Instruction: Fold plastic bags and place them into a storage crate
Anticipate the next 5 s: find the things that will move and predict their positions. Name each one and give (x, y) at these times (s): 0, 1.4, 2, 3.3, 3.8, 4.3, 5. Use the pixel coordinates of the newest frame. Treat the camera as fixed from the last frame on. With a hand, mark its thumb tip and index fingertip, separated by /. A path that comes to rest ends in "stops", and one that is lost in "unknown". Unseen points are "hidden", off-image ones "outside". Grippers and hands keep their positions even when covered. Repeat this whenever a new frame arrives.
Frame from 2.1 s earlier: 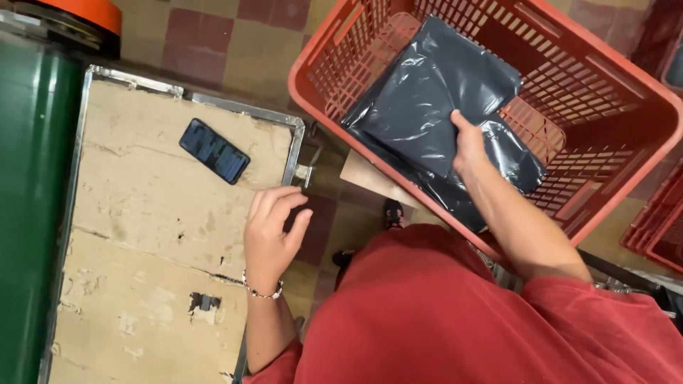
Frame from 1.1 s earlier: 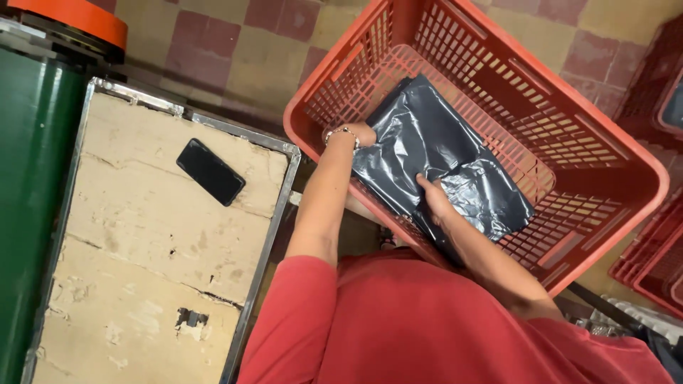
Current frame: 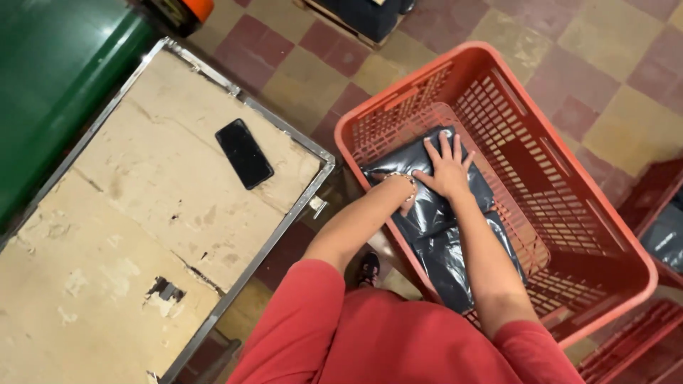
left hand: (398, 224)/(402, 201) outside (47, 359)/(54, 348) outside outside outside outside
right hand: (415, 174)/(425, 141) (170, 280)/(165, 269) (137, 247)/(135, 239) (81, 294)/(80, 313) (134, 345)/(122, 321) (130, 340)/(150, 336) (133, 340)/(140, 340)

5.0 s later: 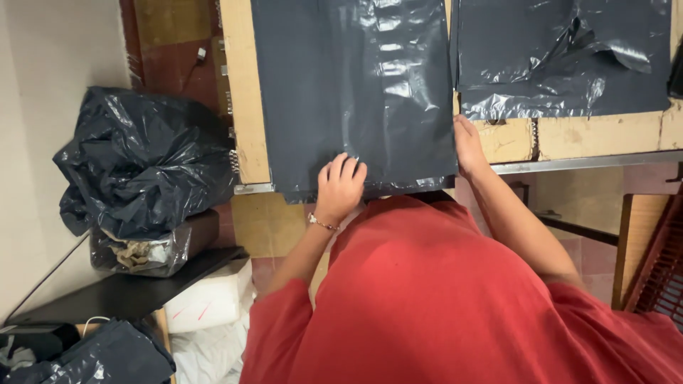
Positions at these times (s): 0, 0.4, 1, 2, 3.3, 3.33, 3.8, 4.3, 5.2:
black plastic bag stack: (357, 91) (352, 79) (375, 83) (359, 26) (372, 79) (371, 79) (370, 85) (376, 77) (346, 123)
left hand: (364, 176)/(363, 165) (345, 193)/(330, 168) (246, 205)/(249, 214) (368, 25)/outside (283, 71)/(263, 56) (281, 71)/(259, 55) (366, 70)/(345, 38) (330, 157)/(326, 156) (341, 97)/(321, 77)
right hand: (449, 117)/(442, 122) (423, 99)/(419, 63) (552, 117)/(551, 95) outside (454, 88)/(447, 71) (461, 96)/(449, 71) (370, 67)/(374, 23) (361, 161)/(347, 128) (631, 51)/(629, 54)

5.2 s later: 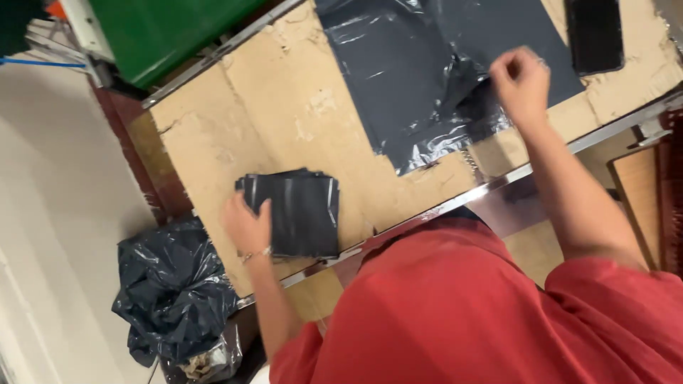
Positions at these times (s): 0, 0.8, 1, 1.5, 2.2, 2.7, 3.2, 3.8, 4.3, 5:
black plastic bag stack: (292, 213) (279, 218) stops
black plastic bag stack: (438, 69) (427, 21) (431, 26) (440, 25) (484, 124) (443, 71) (410, 47) (398, 59) (390, 61) (398, 51)
left hand: (271, 203)/(249, 195) (423, 133)/(416, 117) (389, 136)/(395, 116) (371, 151)/(383, 116) (427, 249)/(442, 241) (290, 87)/(294, 58) (358, 145)/(353, 145) (360, 174)/(342, 172) (433, 87)/(410, 55) (386, 69)/(384, 49)
right hand: (492, 69)/(492, 72) (506, 29)/outside (501, 26)/(532, 7) outside (682, 96)/(658, 57) outside (491, 15)/(511, 4) (514, 75)/(527, 68) outside outside

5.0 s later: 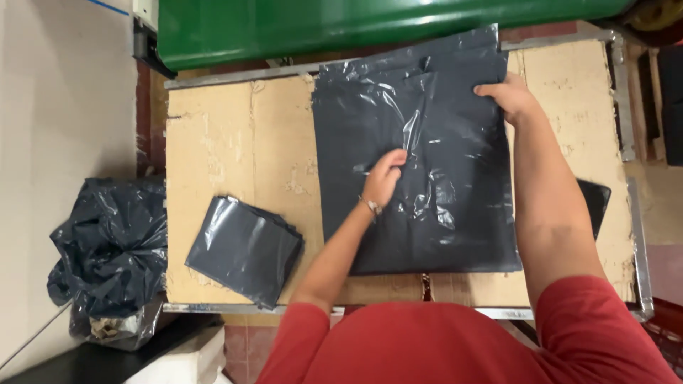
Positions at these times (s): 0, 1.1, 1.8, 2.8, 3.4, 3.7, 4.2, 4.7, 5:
black plastic bag stack: (244, 251) (244, 251) (244, 251) (244, 251) (244, 251) (244, 251) (257, 243) (257, 243) (256, 262)
black plastic bag stack: (414, 160) (409, 234) (415, 244) (465, 240) (400, 267) (240, 340) (179, 286) (198, 272) (220, 293)
left hand: (397, 169)/(404, 151) (329, 237)/(338, 221) (355, 280)/(351, 282) (432, 209)/(413, 195) (345, 276)/(336, 263) (228, 276)/(235, 247) (189, 244)/(187, 249) (218, 237)/(196, 223) (229, 246)/(220, 229)
right hand: (471, 87)/(480, 75) (511, 234)/(507, 214) (423, 284)/(414, 267) (489, 277)/(476, 274) (455, 265)/(460, 247) (324, 292)/(331, 286) (268, 255)/(273, 246) (235, 311)/(212, 293) (240, 304)/(247, 263)

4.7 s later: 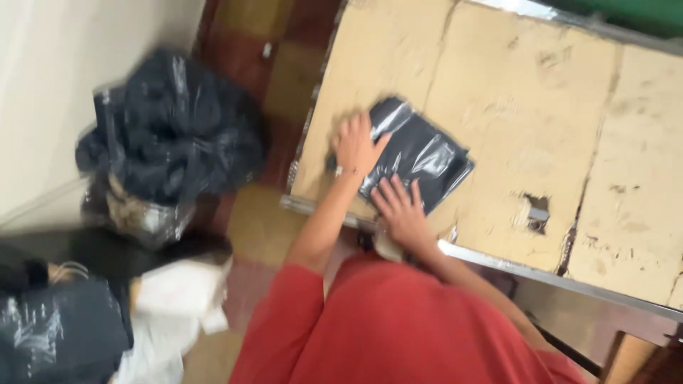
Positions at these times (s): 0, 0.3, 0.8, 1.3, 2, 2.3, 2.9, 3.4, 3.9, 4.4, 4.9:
black plastic bag stack: (406, 160) (402, 178) (614, 296) outside hidden hidden hidden hidden hidden hidden hidden
black plastic bag stack: (409, 156) (430, 184) outside outside outside hidden hidden hidden hidden hidden hidden
black plastic bag stack: hidden hidden hidden (454, 7) (454, 7) (454, 7) outside (441, 109) (412, 132) (413, 133) (408, 136)
left hand: (387, 136)/(362, 115) (401, 149)/(393, 129) outside outside (564, 320)/(560, 316) (440, 276)/(439, 274) (387, 204)/(391, 203) (357, 134)/(364, 132) (331, 142)/(323, 140) (318, 150)/(313, 150) (323, 148)/(317, 151)
right hand: (376, 219)/(370, 191) (412, 208)/(437, 168) outside/(679, 354) outside outside (525, 97)/(562, 79) (484, 39)/(503, 25) (535, 153)/(550, 129) (483, 190)/(499, 184) (472, 198)/(493, 195) (467, 183)/(479, 186)

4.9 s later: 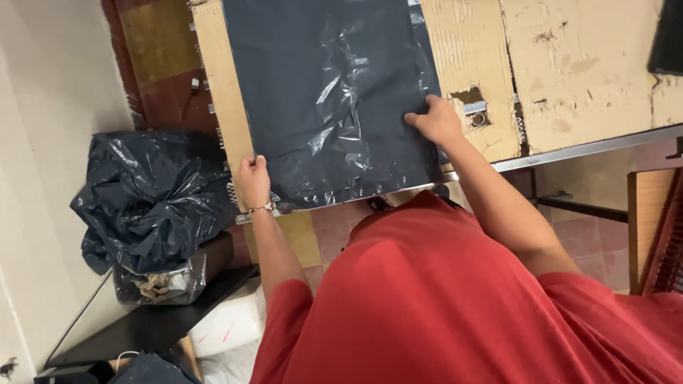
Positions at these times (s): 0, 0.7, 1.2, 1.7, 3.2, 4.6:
black plastic bag stack: (336, 101) (360, 93) (357, 95) (344, 91) (348, 84) (343, 89)
left hand: (261, 157)/(260, 161) (271, 149)/(287, 146) (280, 151)/(272, 156) (269, 155)/(262, 158) (283, 149)/(277, 152) (285, 134)/(260, 125)
right hand: (404, 118)/(419, 113) (452, 84)/(466, 67) (441, 98)/(450, 96) (417, 116)/(429, 108) (435, 102)/(450, 98) (415, 118)/(441, 104)

